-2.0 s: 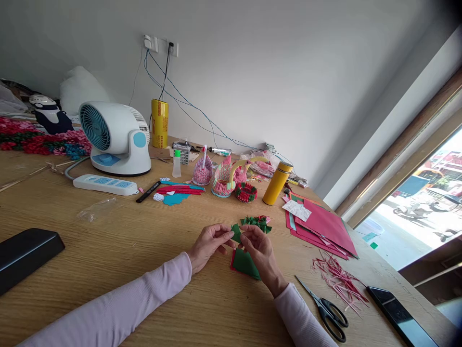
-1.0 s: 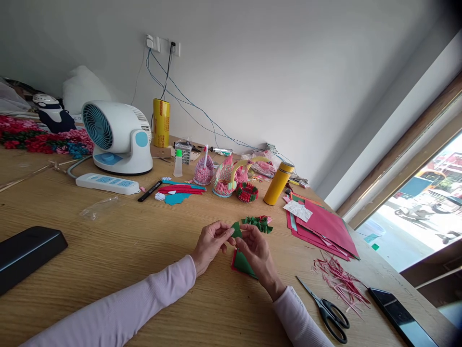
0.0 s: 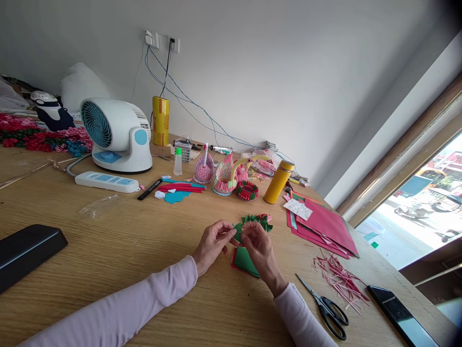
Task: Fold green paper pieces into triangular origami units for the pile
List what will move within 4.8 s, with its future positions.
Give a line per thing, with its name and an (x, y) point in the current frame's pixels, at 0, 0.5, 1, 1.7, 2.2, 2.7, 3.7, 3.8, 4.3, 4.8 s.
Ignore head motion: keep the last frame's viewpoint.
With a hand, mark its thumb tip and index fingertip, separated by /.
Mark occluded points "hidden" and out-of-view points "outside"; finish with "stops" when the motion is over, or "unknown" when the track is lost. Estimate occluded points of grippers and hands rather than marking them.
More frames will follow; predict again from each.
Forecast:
left hand: (237, 231)/(235, 233) (236, 229)/(232, 232) (236, 229)/(231, 234) (237, 230)/(236, 231) (238, 232)/(237, 233) (240, 235)/(239, 239) (239, 236)/(239, 242) (239, 236)/(239, 241) (239, 236)/(239, 238) (239, 236)/(238, 236)
right hand: (241, 234)/(243, 230) (239, 234)/(241, 231) (233, 238)/(240, 227) (239, 236)/(242, 223) (238, 239)/(237, 230) (241, 236)/(238, 235) stops

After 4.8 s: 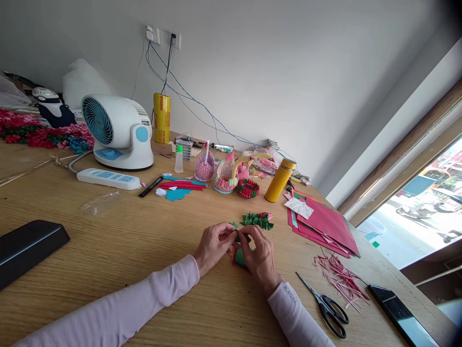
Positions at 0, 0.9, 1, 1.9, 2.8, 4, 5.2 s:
right hand: (243, 234)/(239, 236) (242, 233)/(240, 228) (241, 233)/(239, 229) (241, 238)/(238, 239) (242, 234)/(242, 227) (246, 231)/(245, 223) (244, 232)/(244, 222)

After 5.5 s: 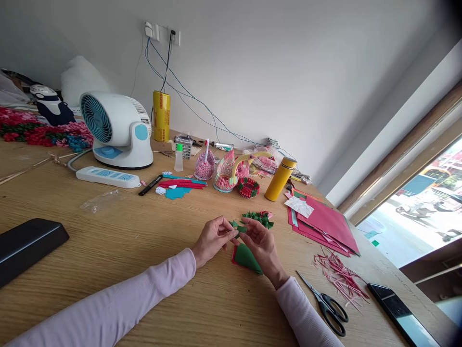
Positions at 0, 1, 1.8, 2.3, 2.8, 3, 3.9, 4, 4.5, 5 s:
left hand: (240, 232)/(231, 233) (240, 234)/(240, 233) (241, 233)/(240, 237) (239, 230)/(237, 228) (238, 228)/(235, 222) (239, 229)/(236, 227) (239, 235)/(238, 230) (239, 235)/(238, 230) (240, 237)/(236, 229) (241, 237)/(235, 226)
right hand: (241, 235)/(242, 220) (244, 235)/(243, 234) (244, 231)/(241, 227) (247, 229)/(244, 227) (240, 233)/(240, 239) (239, 231)/(239, 239) (240, 238)/(235, 238) (240, 239)/(235, 239) (240, 238)/(239, 240) (239, 237)/(241, 230)

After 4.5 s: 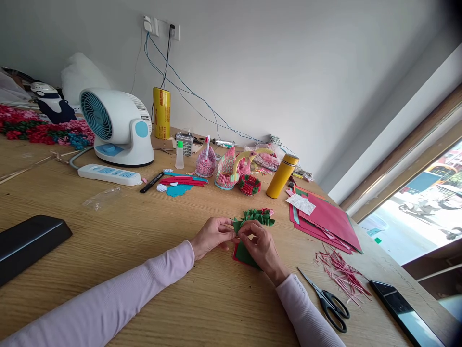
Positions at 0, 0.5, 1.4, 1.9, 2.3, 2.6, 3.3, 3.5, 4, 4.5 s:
left hand: (241, 234)/(237, 226) (242, 234)/(236, 223) (238, 224)/(236, 223) (240, 229)/(239, 229) (240, 229)/(241, 230) (240, 228)/(242, 232) (238, 230)/(240, 235) (237, 229)/(238, 237) (239, 232)/(238, 233) (240, 230)/(239, 230)
right hand: (241, 235)/(240, 237) (240, 233)/(242, 227) (240, 228)/(239, 228) (240, 229)/(238, 228) (242, 227)/(239, 230) (242, 227)/(239, 231) (241, 230)/(240, 235) (240, 231)/(239, 235) (239, 231)/(240, 233) (245, 228)/(245, 228)

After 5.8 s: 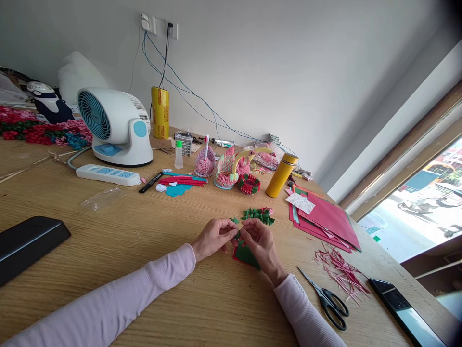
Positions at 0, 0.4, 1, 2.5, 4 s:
left hand: (242, 232)/(240, 234) (242, 231)/(240, 233) (240, 229)/(236, 224) (239, 230)/(243, 230) (239, 226)/(238, 229)
right hand: (241, 231)/(243, 226) (247, 226)/(245, 224) (244, 227)/(243, 226) (242, 228)/(241, 234) (236, 233)/(236, 237)

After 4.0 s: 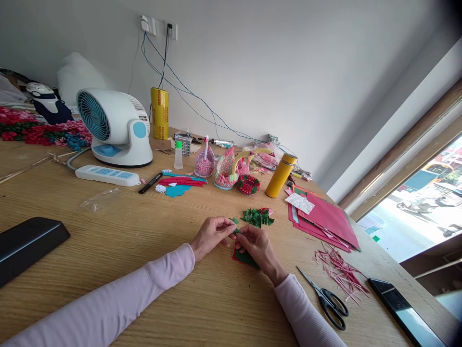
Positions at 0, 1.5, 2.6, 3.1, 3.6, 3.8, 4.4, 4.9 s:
left hand: (239, 227)/(237, 229) (239, 228)/(236, 228) (240, 233)/(239, 228) (238, 231)/(239, 227) (238, 233)/(240, 227) (234, 237)/(240, 228) stops

